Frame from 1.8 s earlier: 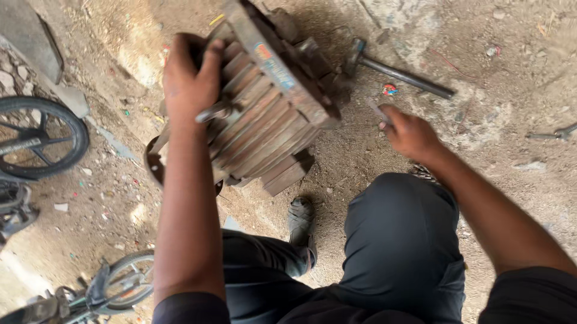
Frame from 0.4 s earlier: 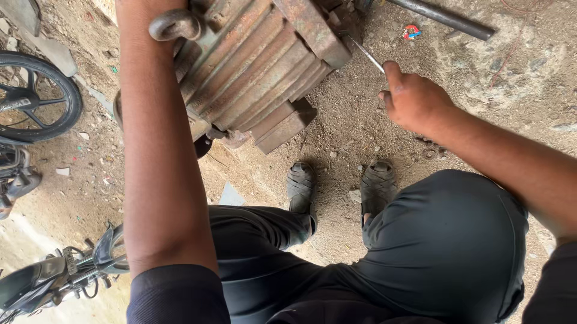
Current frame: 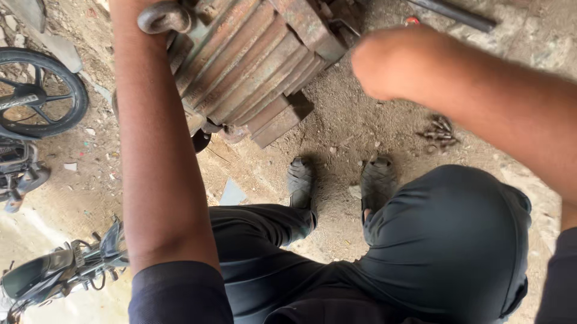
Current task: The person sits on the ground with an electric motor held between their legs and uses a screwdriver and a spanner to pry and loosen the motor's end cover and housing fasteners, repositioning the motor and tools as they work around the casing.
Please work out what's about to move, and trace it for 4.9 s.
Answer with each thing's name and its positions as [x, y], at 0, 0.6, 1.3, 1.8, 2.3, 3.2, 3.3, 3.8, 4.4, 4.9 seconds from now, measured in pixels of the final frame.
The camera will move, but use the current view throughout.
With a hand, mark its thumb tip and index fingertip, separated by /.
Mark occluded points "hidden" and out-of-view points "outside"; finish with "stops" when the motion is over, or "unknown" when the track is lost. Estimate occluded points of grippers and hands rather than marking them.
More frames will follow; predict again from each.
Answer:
double-ended steel ring spanner: [357, 36] [403, 20] [365, 73] [373, 83] [389, 73] [444, 77] [447, 77] [410, 51] outside outside
right hand: [378, 80]/[382, 52] [406, 50]/[410, 19] [386, 99]/[372, 65] [374, 106]/[379, 89] [389, 74]/[397, 101] [403, 48]/[423, 87] [402, 42]/[425, 82] [391, 40]/[409, 68] outside [324, 20]/outside

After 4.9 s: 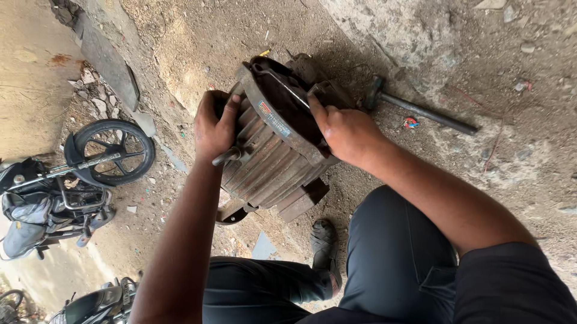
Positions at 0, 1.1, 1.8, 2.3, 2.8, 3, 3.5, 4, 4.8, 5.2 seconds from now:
double-ended steel ring spanner: [300, 101] [317, 93] [379, 130] [341, 135] [298, 151] [290, 153] [283, 164] [295, 165] [288, 166] [291, 168]
left hand: [236, 97]/[227, 100] [254, 89]/[240, 90] [284, 106]/[262, 97] [281, 119]/[261, 107] [258, 131]/[245, 118] [251, 130]/[238, 114] [245, 143]/[240, 116] [263, 135]/[286, 117] [262, 144]/[285, 126] [264, 147]/[286, 125]
right hand: [336, 126]/[315, 93] [340, 122]/[331, 96] [368, 146]/[399, 143] [346, 164]/[368, 170] [308, 194]/[327, 194] [299, 194]/[320, 190] [288, 202]/[313, 206] [307, 188]/[318, 217] [282, 186]/[298, 213] [292, 188]/[305, 209]

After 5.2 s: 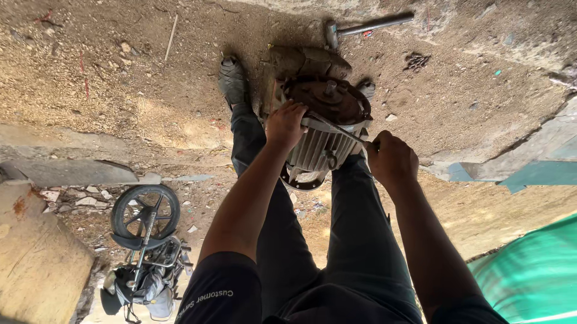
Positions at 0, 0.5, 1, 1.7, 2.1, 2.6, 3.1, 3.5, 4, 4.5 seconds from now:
double-ended steel ring spanner: [343, 131] [346, 132] [346, 127] [332, 98] [326, 98] [319, 104] [321, 105] [328, 111] stops
left hand: [306, 130]/[304, 107] [310, 127]/[307, 104] [311, 110]/[317, 105] [299, 109]/[300, 107] [306, 135]/[298, 116] [298, 152]/[293, 113] [311, 160]/[290, 107] [311, 159]/[289, 107] [315, 155]/[293, 105] [300, 115]/[293, 106]
right hand: [365, 145]/[377, 146] [360, 146]/[377, 148] [360, 143]/[373, 144] [351, 79]/[358, 82] [339, 81]/[346, 80] [336, 87]/[344, 84] [343, 92]/[349, 92] [355, 103]/[361, 101] [352, 103]/[359, 101] [340, 95]/[352, 103]

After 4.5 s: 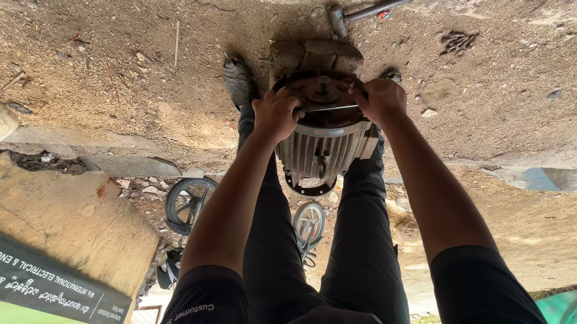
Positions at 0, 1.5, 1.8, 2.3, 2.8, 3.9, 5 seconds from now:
double-ended steel ring spanner: [337, 107] [269, 78] [275, 86] [272, 90] [372, 96] [383, 91] [402, 102]
left hand: [302, 115]/[296, 106] [270, 109]/[275, 106] [272, 115]/[277, 121] [271, 121]/[275, 127] [324, 125]/[330, 131] [350, 113]/[350, 111] [350, 114]/[352, 111]
right hand: [350, 90]/[367, 99] [368, 115]/[368, 109] [370, 117]/[374, 113] [370, 115]/[375, 114] [342, 125]/[332, 111] [379, 96]/[380, 87] [428, 103]/[434, 97]

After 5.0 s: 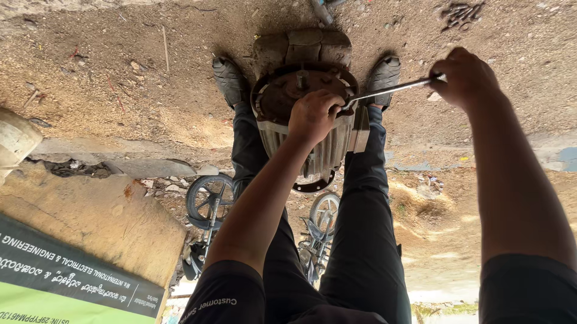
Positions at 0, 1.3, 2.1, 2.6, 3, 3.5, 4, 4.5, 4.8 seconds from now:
double-ended steel ring spanner: [397, 88] [296, 84] [319, 96] [311, 97] [395, 65] [392, 93] [398, 90] [397, 80] [387, 82]
left hand: [339, 106]/[341, 103] [314, 112]/[308, 111] [296, 95]/[309, 75] [312, 99]/[306, 92] [356, 79]/[348, 68] [347, 112]/[348, 103] [348, 112]/[339, 102] [348, 109]/[340, 108] [352, 109]/[335, 104]
right hand: [428, 87]/[435, 79] [302, 84]/[294, 65] [349, 114]/[351, 94] [351, 110]/[354, 92] [386, 77]/[387, 81] [379, 107]/[374, 108] [384, 104]/[379, 107] [385, 100]/[393, 85] [377, 172]/[359, 147]

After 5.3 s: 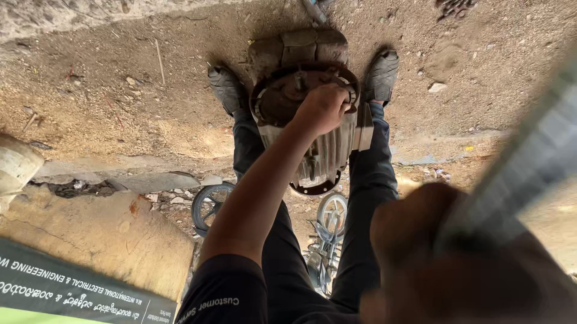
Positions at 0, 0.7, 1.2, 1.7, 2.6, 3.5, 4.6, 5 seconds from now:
double-ended steel ring spanner: [523, 162] [412, 100] [380, 88] [368, 95] [384, 104] [382, 83] [392, 74] [398, 76]
right hand: [445, 293]/[403, 241] [397, 95]/[394, 99] [369, 84]/[374, 87] [365, 87]/[365, 88] [385, 103]/[380, 85] [385, 78]/[376, 72] [373, 75]/[376, 78] [375, 76]/[383, 82]

